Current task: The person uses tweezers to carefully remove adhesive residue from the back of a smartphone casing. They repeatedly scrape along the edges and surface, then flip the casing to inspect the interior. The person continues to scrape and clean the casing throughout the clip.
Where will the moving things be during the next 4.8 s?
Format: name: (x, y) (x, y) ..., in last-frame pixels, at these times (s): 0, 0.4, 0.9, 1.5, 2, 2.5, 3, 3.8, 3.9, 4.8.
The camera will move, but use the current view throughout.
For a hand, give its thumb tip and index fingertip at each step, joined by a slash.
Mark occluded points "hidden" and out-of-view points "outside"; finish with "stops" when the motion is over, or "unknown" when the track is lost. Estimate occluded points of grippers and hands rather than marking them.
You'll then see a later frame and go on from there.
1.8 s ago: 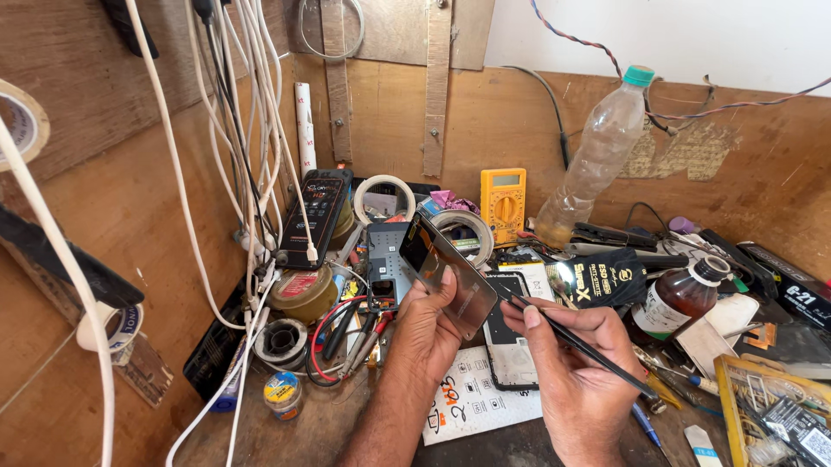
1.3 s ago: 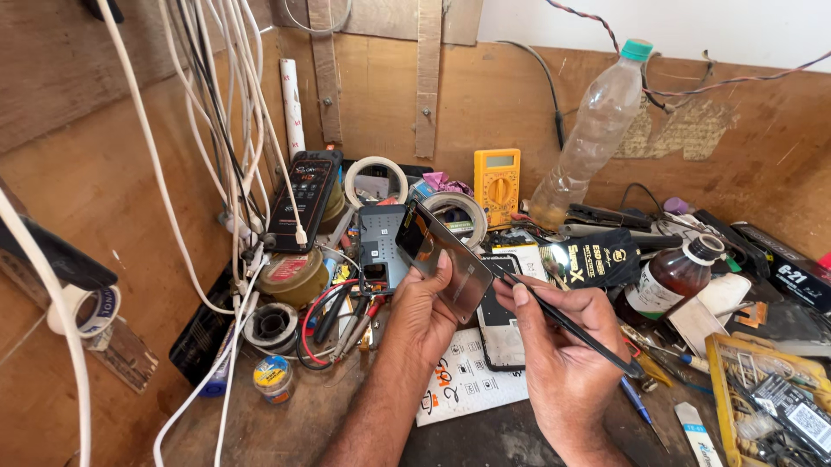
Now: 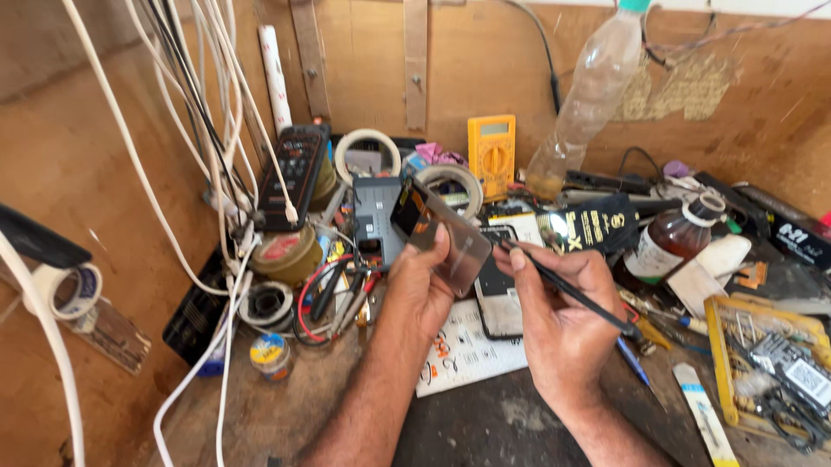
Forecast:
black tweezers: (565, 285) (569, 287) (587, 278) (549, 246) (546, 245) (545, 243) (552, 248) (579, 253) (583, 256) (571, 287)
left hand: (439, 230)/(447, 217) (443, 234)/(448, 224) (445, 234)/(448, 225) (451, 234)/(441, 218) (454, 234)/(446, 218) (459, 236)/(449, 216) (458, 235)/(451, 218) (452, 235)/(455, 226) (449, 233)/(452, 225) (436, 228)/(434, 217)
right hand: (520, 257)/(533, 259) (526, 259)/(537, 260) (546, 253)/(553, 249) (516, 266)/(519, 265) (512, 266)/(522, 268) (520, 262)/(518, 274) (517, 268)/(516, 271) (590, 218)/(567, 260) (607, 217)/(559, 253) (532, 270)/(540, 259)

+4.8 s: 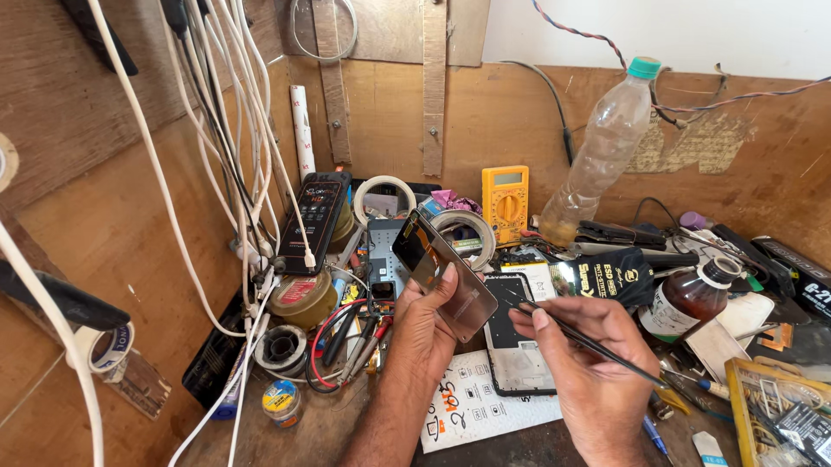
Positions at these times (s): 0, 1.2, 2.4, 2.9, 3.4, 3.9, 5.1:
black tweezers: (584, 339) (572, 346) (581, 350) (578, 351) (573, 349) (570, 350) (605, 344)
right hand: (544, 319)/(553, 308) (529, 321)/(534, 311) (538, 325)/(542, 313) (534, 326)/(538, 311) (531, 326)/(535, 314) (527, 327)/(532, 313) (559, 312)/(562, 303)

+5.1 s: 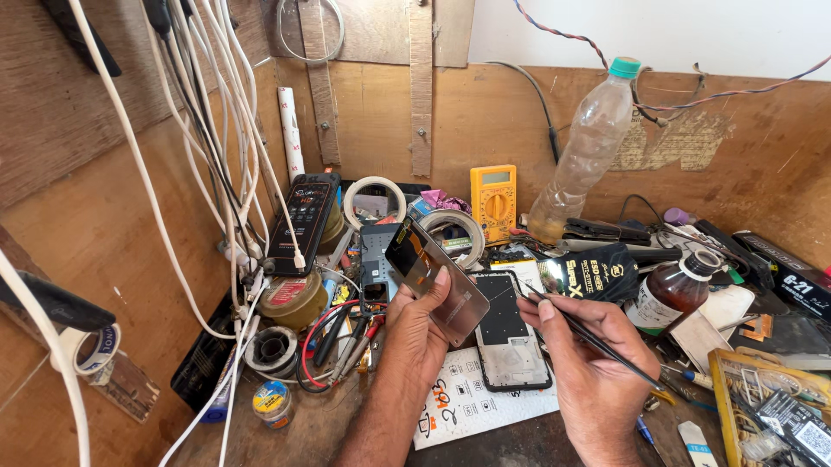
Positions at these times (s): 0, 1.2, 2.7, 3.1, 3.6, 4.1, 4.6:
smartphone display panel with metallic back: (438, 282) (421, 275) (438, 273) (433, 273) (439, 276) (444, 278) (450, 281)
black tweezers: (593, 339) (596, 326) (534, 285) (558, 281) (570, 280) (540, 294) (539, 294)
left hand: (442, 272)/(441, 263) (431, 268)/(419, 256) (455, 273)/(437, 259) (448, 270)/(433, 258) (440, 267)/(445, 261) (447, 268)/(451, 261) (454, 273)/(455, 263)
right hand: (548, 308)/(551, 299) (557, 312)/(553, 303) (508, 299)/(505, 310) (532, 295)/(527, 306) (525, 294)/(527, 291) (495, 306)/(505, 304) (512, 312)/(517, 315)

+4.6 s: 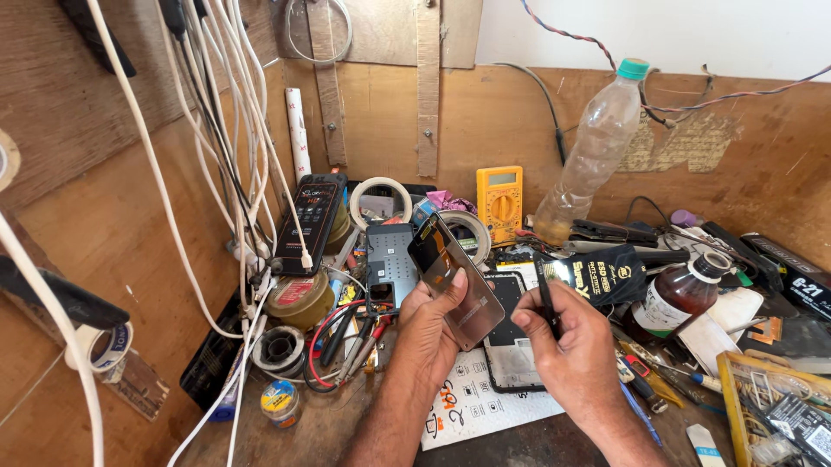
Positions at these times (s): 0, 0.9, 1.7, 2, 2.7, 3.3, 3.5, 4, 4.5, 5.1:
smartphone display panel with metallic back: (456, 282) (451, 280) (448, 280) (446, 279) (443, 279) (444, 303) (436, 305) (444, 307) (449, 310) (451, 318)
black tweezers: (545, 296) (541, 300) (585, 291) (594, 293) (597, 320) (580, 296) (571, 296) (560, 298) (553, 301) (558, 305)
left hand: (459, 273)/(461, 264) (455, 269)/(458, 262) (449, 271)/(454, 266) (447, 272)/(448, 260) (445, 273)/(448, 261) (417, 265)/(463, 281) (449, 286)/(462, 278) (462, 281)/(486, 281) (468, 285)/(475, 290) (478, 279)/(493, 287)
right hand: (518, 313)/(523, 317) (505, 310)/(512, 301) (561, 280)/(545, 288) (609, 261)/(562, 280) (562, 303)/(556, 300) (551, 281)/(548, 279) (546, 285)/(540, 282) (533, 287)/(532, 281) (520, 292)/(522, 288) (530, 298)/(529, 296)

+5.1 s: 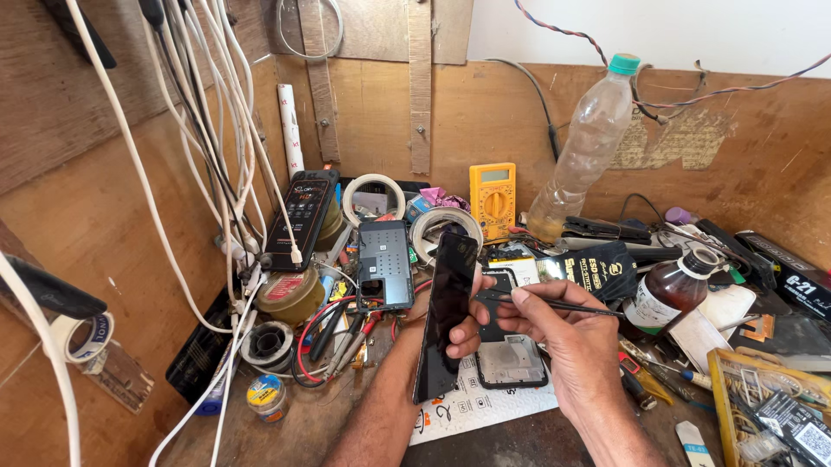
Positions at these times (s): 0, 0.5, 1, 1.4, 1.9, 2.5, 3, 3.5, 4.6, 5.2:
smartphone display panel with metallic back: (445, 315) (423, 307) (437, 288) (461, 274) (450, 277) (429, 267) (419, 277) stops
black tweezers: (551, 302) (580, 308) (518, 371) (553, 327) (572, 320) (561, 305) (546, 305) (542, 312) (537, 314) (545, 314)
left hand: (472, 277)/(488, 285) (432, 277)/(441, 270) (404, 271)/(427, 277) (447, 275)/(443, 266) (442, 264)/(446, 254) (439, 261)/(432, 242) (432, 264)/(425, 245) stops
right hand: (523, 296)/(523, 293) (553, 285)/(536, 276) (459, 352)/(471, 318) (510, 298)/(512, 291) (554, 292)/(548, 281) (531, 281)/(522, 270) (520, 287)/(515, 269) (513, 291)/(508, 274) (506, 294)/(505, 276) (515, 294)/(515, 275)

